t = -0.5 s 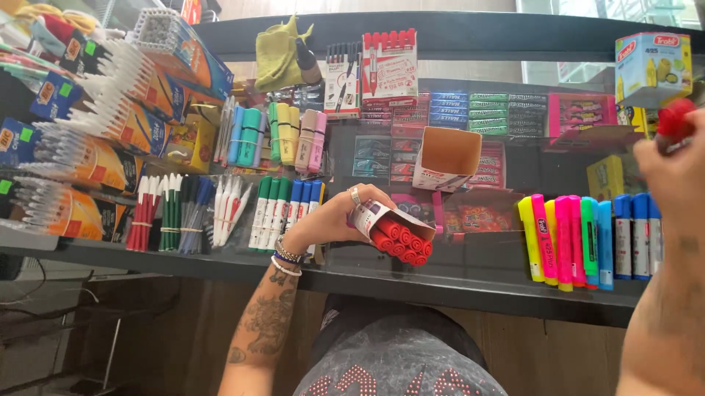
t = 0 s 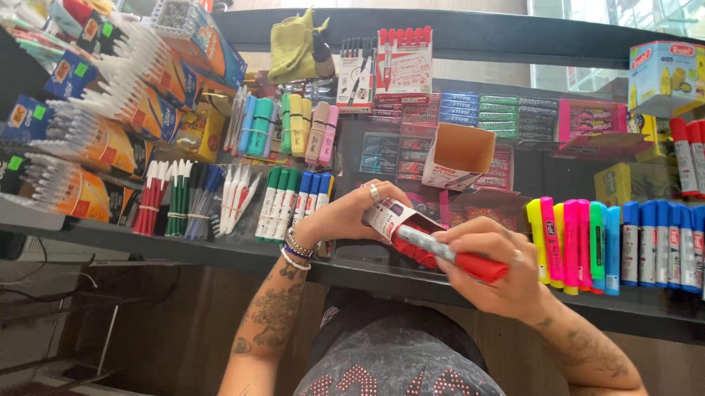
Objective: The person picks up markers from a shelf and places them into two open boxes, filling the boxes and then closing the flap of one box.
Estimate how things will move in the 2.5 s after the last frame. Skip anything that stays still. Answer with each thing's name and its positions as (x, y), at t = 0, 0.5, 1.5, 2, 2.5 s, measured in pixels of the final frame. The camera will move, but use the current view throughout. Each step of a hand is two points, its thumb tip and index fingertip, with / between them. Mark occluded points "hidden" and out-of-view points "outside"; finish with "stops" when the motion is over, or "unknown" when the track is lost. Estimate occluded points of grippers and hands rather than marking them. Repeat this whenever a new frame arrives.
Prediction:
red-capped marker: (449, 253) (465, 261) (444, 234) (443, 231) hidden
right hand: (442, 263)/(451, 250) (459, 266)/(461, 259) (455, 255)/(453, 239) (461, 242)/(447, 234) (452, 239)/(436, 231)

